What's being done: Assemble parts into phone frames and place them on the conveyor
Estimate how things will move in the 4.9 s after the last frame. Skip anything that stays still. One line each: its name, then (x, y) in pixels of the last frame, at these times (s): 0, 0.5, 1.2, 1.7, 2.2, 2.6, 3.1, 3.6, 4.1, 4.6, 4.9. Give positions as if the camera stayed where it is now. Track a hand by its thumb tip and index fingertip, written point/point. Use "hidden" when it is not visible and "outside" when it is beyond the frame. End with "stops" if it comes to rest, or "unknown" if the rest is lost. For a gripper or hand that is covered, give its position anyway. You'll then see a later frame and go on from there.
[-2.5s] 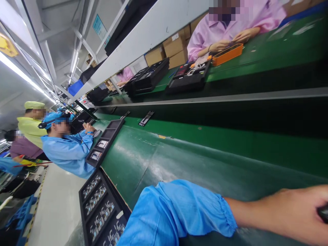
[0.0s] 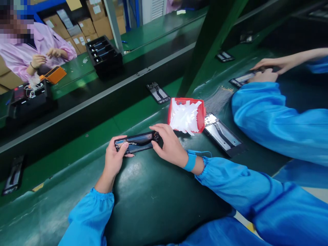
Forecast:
black phone frame with flex cable: (137, 143) (146, 142) (147, 144) (141, 154) (145, 163) (143, 164) (145, 165) (134, 154) (86, 134) (112, 115) (112, 115)
black phone frame with flex cable: (13, 175) (13, 175) (13, 175) (13, 175) (13, 175) (13, 175) (13, 175) (13, 175) (13, 175) (13, 175) (55, 153)
left hand: (128, 142)/(125, 137) (135, 148)/(130, 141) (137, 148)/(131, 142) (134, 147)/(132, 137) (148, 153)/(143, 143) (147, 153)/(142, 145) (149, 153)/(144, 149) (141, 148)/(140, 142) (105, 131)/(104, 128) (86, 139)/(76, 134) (59, 157)/(42, 159)
right hand: (155, 140)/(149, 129) (149, 140)/(151, 127) (151, 140)/(150, 130) (150, 147)/(144, 142) (147, 151)/(145, 142) (146, 153)/(141, 146) (148, 154)/(147, 150) (146, 148)/(142, 140) (155, 135)/(156, 133) (146, 173)/(147, 178) (145, 171)/(147, 177)

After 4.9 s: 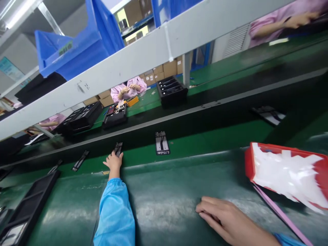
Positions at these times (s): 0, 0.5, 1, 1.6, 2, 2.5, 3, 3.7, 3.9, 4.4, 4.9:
black phone frame with flex cable: (118, 150) (164, 155) (201, 178) (204, 171) (209, 170) (214, 170) (208, 171) (216, 178) (218, 181) stops
left hand: (122, 153)/(113, 150) (169, 157)/(163, 154) (201, 185)/(199, 177) (192, 178)/(193, 175) (191, 172)/(193, 171) (191, 173)/(193, 172) (190, 172)/(192, 168) (197, 175)/(192, 165) (199, 178)/(195, 167) (209, 188)/(200, 172) (207, 185)/(201, 175)
right hand: (200, 209)/(201, 219) (206, 194)/(200, 192) (213, 186)/(213, 181) (206, 194)/(197, 191) (202, 194)/(198, 190) (204, 192)/(203, 195) (300, 160)/(286, 149) (226, 191)/(222, 192) (217, 186)/(211, 186) (214, 189)/(207, 182) (214, 191)/(205, 183)

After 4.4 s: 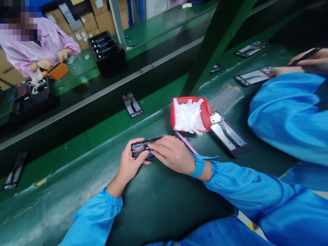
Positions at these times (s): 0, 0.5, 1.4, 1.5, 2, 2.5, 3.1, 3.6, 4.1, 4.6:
black phone frame with flex cable: (149, 148) (148, 150) (140, 141) (141, 141) (146, 142) (149, 147) (141, 144) (147, 149) (149, 160) (148, 162)
left hand: (149, 151)/(142, 140) (147, 149)/(143, 141) (131, 139)/(128, 134) (132, 140)/(129, 135) (139, 146)/(135, 139) (145, 153)/(140, 145) (137, 142)/(131, 139) (137, 143)/(135, 135) (150, 151)/(144, 142) (149, 152)/(143, 143)
right hand: (152, 150)/(147, 147) (152, 151)/(146, 148) (158, 139)/(153, 128) (158, 139)/(153, 129) (153, 141)/(156, 128) (148, 147)/(154, 133) (151, 136)/(149, 126) (153, 144)/(146, 139) (149, 149)/(148, 141) (150, 150)/(145, 139)

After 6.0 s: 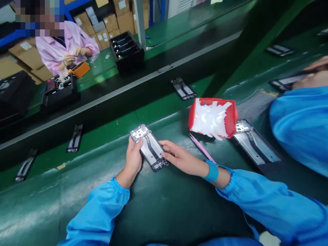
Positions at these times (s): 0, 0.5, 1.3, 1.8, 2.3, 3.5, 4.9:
black phone frame with flex cable: (150, 147) (153, 135) (125, 120) stops
black phone frame with flex cable: (75, 138) (75, 138) (82, 136) (158, 150) (157, 142) (148, 140) (166, 148)
left hand: (144, 137)/(140, 131) (145, 137)/(143, 131) (90, 137)/(76, 134) (161, 151)/(149, 133) (150, 149)/(148, 147) (146, 139)/(142, 133) (161, 150)/(155, 140)
right hand: (159, 154)/(153, 145) (162, 146)/(158, 135) (157, 158)/(155, 157) (161, 159)/(159, 155) (162, 153)/(163, 157) (185, 133)/(179, 119) (165, 150)/(161, 147)

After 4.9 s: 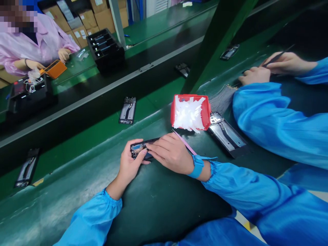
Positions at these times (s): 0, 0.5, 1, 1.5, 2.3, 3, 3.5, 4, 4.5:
black phone frame with flex cable: (148, 149) (148, 149) (139, 137) (147, 137) (159, 143) (148, 144) (140, 160) (140, 167) (147, 167)
left hand: (147, 150)/(141, 141) (146, 148)/(140, 141) (127, 137)/(122, 132) (130, 139)/(126, 134) (143, 152)/(137, 144) (139, 147)/(133, 142) (136, 146)/(134, 134) (146, 150)/(140, 141) (151, 153)/(146, 143)
right hand: (150, 149)/(147, 147) (150, 150)/(146, 146) (152, 146)/(147, 138) (157, 137)/(153, 127) (146, 146)/(155, 127) (150, 143)/(149, 131) (151, 145)/(146, 140) (147, 151)/(148, 141) (148, 150)/(147, 146)

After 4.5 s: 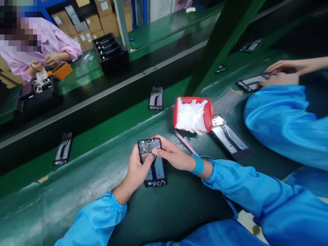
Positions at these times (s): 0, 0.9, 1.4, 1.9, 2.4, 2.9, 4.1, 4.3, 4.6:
black phone frame with flex cable: (153, 163) (152, 163) (137, 141) (102, 123) stops
black phone frame with flex cable: (63, 148) (63, 148) (63, 148) (63, 148) (79, 137) (140, 154) (141, 139) stops
left hand: (153, 153)/(148, 143) (153, 152)/(148, 146) (132, 137)/(138, 134) (99, 131)/(99, 120) (87, 139)/(77, 132) (146, 144)/(136, 133) (139, 144)/(137, 139) stops
right hand: (152, 150)/(150, 146) (153, 151)/(153, 150) (150, 149)/(146, 138) (148, 154)/(145, 149) (147, 156)/(146, 155) (148, 158)/(151, 158) (148, 154)/(149, 155) (161, 138)/(158, 140) (195, 106)/(189, 103)

